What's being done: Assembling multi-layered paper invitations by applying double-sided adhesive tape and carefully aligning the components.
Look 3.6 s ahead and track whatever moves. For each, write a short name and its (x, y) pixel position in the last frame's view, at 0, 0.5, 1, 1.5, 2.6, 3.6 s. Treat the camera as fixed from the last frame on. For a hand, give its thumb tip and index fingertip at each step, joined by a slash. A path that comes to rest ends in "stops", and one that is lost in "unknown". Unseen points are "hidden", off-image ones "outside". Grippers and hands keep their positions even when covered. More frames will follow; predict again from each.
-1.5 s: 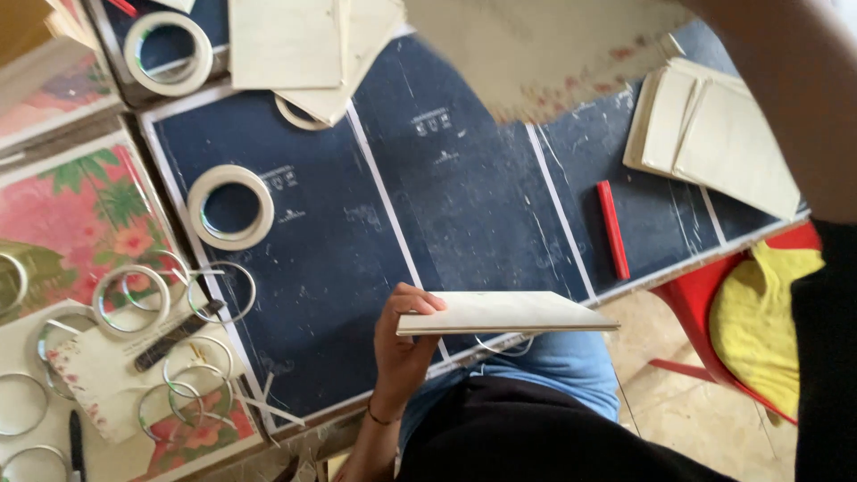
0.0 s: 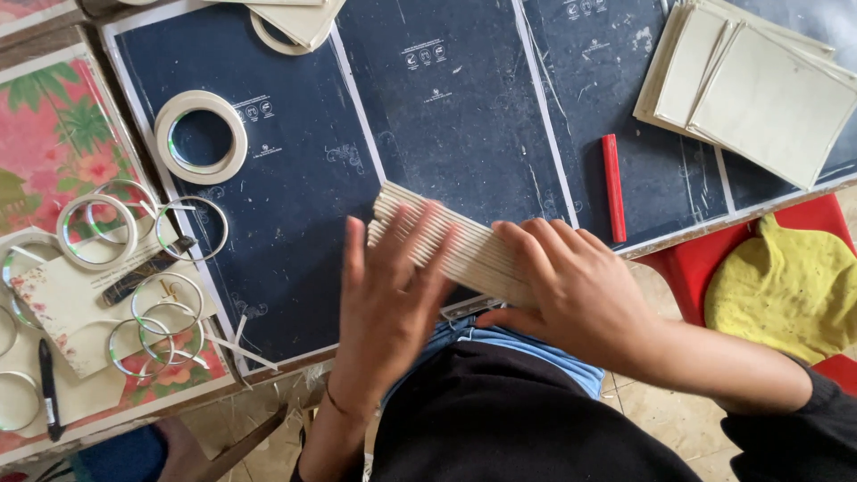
left hand: (452, 268)/(440, 222) (452, 270)/(480, 247) (461, 277)/(475, 270) (464, 280)/(473, 272) (461, 279)/(478, 266) (455, 279)/(477, 269)
right hand: (477, 321)/(504, 228) (506, 269)/(481, 238) (510, 266)/(491, 249) (509, 262)/(501, 242) (501, 301)/(498, 252) (496, 304)/(483, 263)

